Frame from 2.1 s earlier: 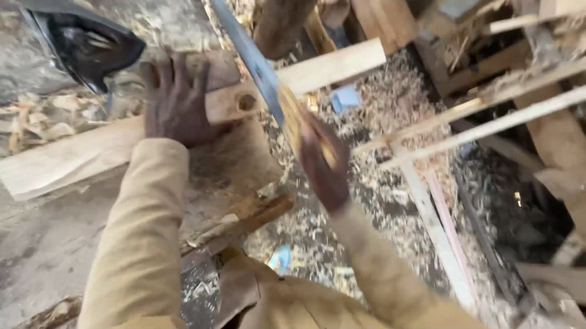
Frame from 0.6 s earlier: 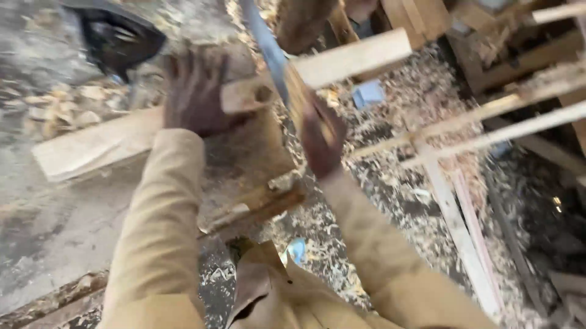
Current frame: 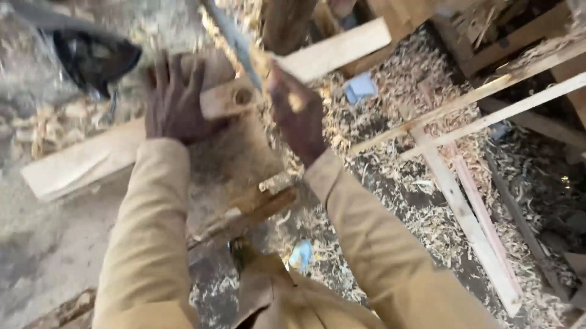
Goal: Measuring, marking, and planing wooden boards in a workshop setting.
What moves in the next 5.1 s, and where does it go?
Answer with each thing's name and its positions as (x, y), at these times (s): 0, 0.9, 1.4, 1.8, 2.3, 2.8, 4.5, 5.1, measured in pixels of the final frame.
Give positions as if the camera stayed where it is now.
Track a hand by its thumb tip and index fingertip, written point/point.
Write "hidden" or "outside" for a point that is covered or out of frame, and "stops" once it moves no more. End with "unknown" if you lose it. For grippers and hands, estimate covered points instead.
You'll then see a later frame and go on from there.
hand saw with wooden handle: (247, 59) (304, 166) (304, 167) (270, 93) (262, 69) (267, 73) (274, 105) (285, 119)
pale wooden board with a knot: (197, 110) (191, 109) (194, 113) (189, 120) (205, 104) (202, 108) (190, 109) (225, 117)
left hand: (236, 116)/(201, 61) (232, 117)/(195, 56) (233, 117)/(193, 55) (239, 122)/(194, 65) (235, 115)/(196, 58) (238, 117)/(196, 61) (234, 124)/(194, 74) (243, 114)/(201, 59)
right hand: (275, 83)/(272, 60) (365, 254)/(364, 233) (356, 249)/(352, 232) (289, 120)/(287, 101) (286, 90)/(280, 71) (281, 90)/(279, 72) (308, 160)/(306, 158) (328, 178)/(321, 172)

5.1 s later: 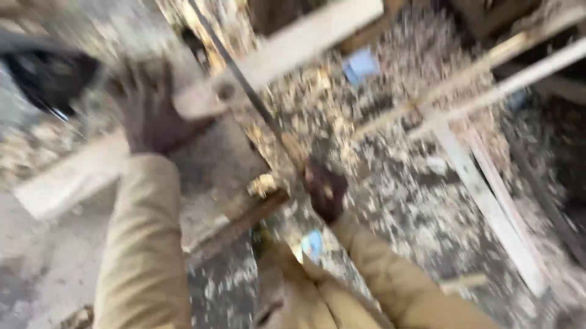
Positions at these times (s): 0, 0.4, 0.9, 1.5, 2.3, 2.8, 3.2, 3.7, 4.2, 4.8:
hand saw with wooden handle: (256, 102) (248, 82) (251, 71) (289, 131) (241, 88) (229, 58) (234, 60) (244, 61) (287, 112) (268, 49)
pale wooden board with a knot: (192, 105) (180, 100) (166, 108) (161, 100) (171, 107) (151, 100) (152, 104) (148, 101) (159, 100) (106, 135)
left hand: (211, 100)/(156, 44) (192, 121)/(161, 98) (179, 116)/(149, 103) (138, 94)/(137, 94) (161, 102)/(146, 93) (183, 127)/(139, 58) (187, 122)/(138, 49) (184, 111)/(118, 47) (195, 116)/(123, 47) (196, 113)/(129, 46)
right hand: (308, 162)/(301, 156) (300, 147)/(293, 122) (295, 136)/(284, 108) (333, 206)/(328, 185) (270, 132)/(268, 107) (247, 103)/(242, 81) (246, 97)/(248, 111) (287, 115)/(279, 111) (319, 176)/(311, 157) (281, 90)/(279, 65)

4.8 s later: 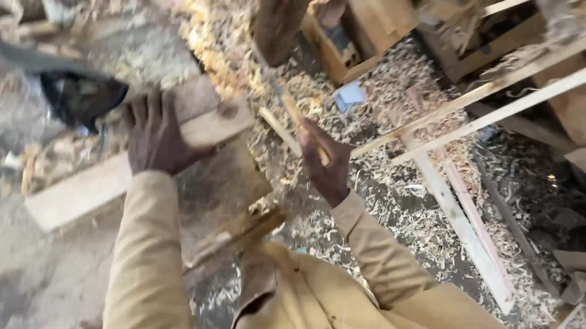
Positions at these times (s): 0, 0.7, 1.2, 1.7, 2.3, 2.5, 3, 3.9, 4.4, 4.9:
hand saw with wooden handle: (282, 93) (43, 33) hidden hidden (42, 133) stops
pale wooden board with a knot: (139, 164) (150, 183) hidden hidden (208, 259) (147, 216) (217, 148) (73, 164) stops
short plain pale wooden board: (279, 131) (279, 131) (279, 131) (299, 115) (261, 170) (254, 147) (136, 260) (178, 261) (161, 222) (169, 162)
black metal hand plane: (73, 91) (73, 91) (73, 91) (73, 91) (73, 91) (73, 91) (73, 91) (130, 70) (162, 34) (307, 106)
left hand: (221, 149)/(170, 90) (215, 143)/(194, 111) unknown
right hand: (305, 137)/(302, 115) (160, 64)/(135, 42) (304, 109)/(307, 112) (294, 114)/(305, 109) (265, 149)/(266, 136) (255, 160)/(261, 138) (203, 160)/(192, 148) (162, 95)/(109, 66) (170, 51)/(158, 23) (347, 100)/(325, 97)

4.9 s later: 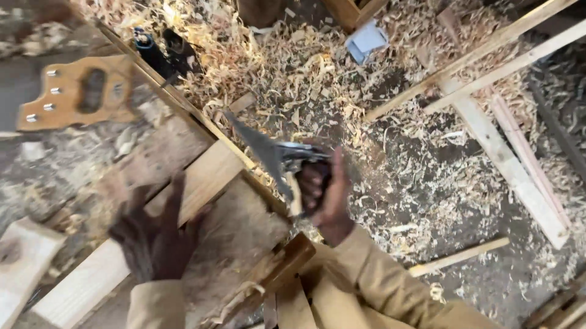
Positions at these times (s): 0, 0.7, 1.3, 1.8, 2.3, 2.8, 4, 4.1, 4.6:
short plain pale wooden board: (137, 236) (138, 228) (137, 225) (137, 222) (140, 232) (145, 252) (125, 233) (118, 244) (124, 239)
black metal hand plane: (279, 160) (262, 157) (278, 156) (279, 170) (295, 186) (300, 167) (271, 162) (270, 150) (321, 206)
left hand: (207, 205)/(175, 177) (202, 196)/(164, 168) (201, 193)/(162, 159) (197, 197)/(158, 163) (206, 214)/(156, 178) (194, 219)/(166, 176) (199, 200)/(132, 145) (190, 201)/(131, 147) (200, 211)/(111, 182)
right hand: (336, 145)/(302, 144) (306, 144)/(282, 144) (313, 147)/(289, 147) (318, 155)/(297, 165) (341, 174)/(315, 182) (352, 157)/(321, 158) (305, 143)/(296, 172) (304, 134)/(283, 144) (376, 201)/(350, 208)

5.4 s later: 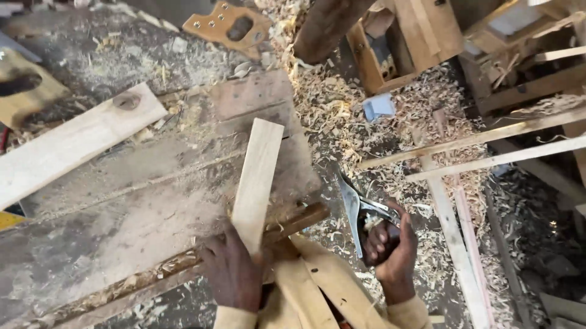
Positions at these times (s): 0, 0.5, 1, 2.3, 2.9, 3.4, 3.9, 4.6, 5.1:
short plain pale wooden board: (254, 196) (287, 189) (292, 198) (288, 206) (287, 198) (284, 194) (286, 197) (287, 204) (281, 200)
black metal hand plane: (362, 215) (352, 224) (344, 252) (334, 233) (287, 171) (317, 218) (335, 240) (276, 187) (318, 236)
left hand: (272, 243)/(224, 224) (286, 213)/(296, 223) (281, 215)/(295, 228) (280, 221)/(295, 224) (277, 218)/(290, 231) (277, 216)/(291, 233) (276, 218)/(285, 208) (273, 221)/(288, 231) (272, 220)/(286, 231)
right hand: (403, 216)/(385, 205) (388, 263)/(369, 230) (386, 282)/(372, 268) (364, 262)/(357, 274) (303, 167)/(290, 166) (344, 234)/(347, 220) (366, 279)/(360, 273) (291, 185)/(281, 177) (352, 255)/(346, 247)

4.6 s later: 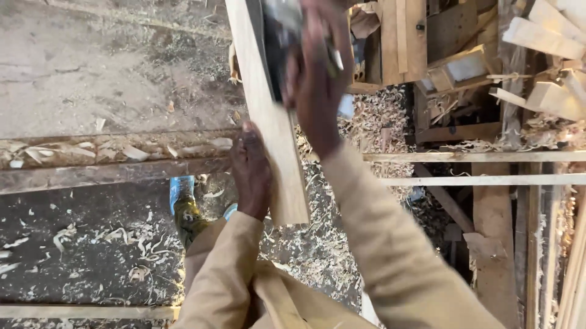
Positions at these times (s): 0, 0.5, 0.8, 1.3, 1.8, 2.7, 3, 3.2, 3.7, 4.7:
short plain pale wooden board: (268, 110) (264, 100) (268, 110) (260, 91) (264, 87) (262, 89) (270, 104) (273, 106) (261, 93) (232, 64)
black metal hand plane: (286, 41) (307, 149) (292, 45) (298, 145) (310, 162) (302, 9) (321, 205) (321, 226) outside (352, 251)
left hand: (244, 125)/(256, 150) (244, 120)/(255, 146) (246, 124)/(264, 139) (247, 124)/(259, 147) (247, 118)/(261, 140) (248, 117)/(256, 148) (248, 122)/(264, 143) (251, 123)/(264, 140) (241, 117)/(258, 140) (193, 104)/(240, 66)
right hand: (313, 41)/(298, 30) (346, 180)/(342, 168) (323, 24)/(299, 57) (327, 186)/(321, 182) (339, 198)/(339, 178) (340, 43)/(321, 27) (345, 266)/(339, 239) (346, 290)/(342, 262) outside (375, 247)/(365, 237)

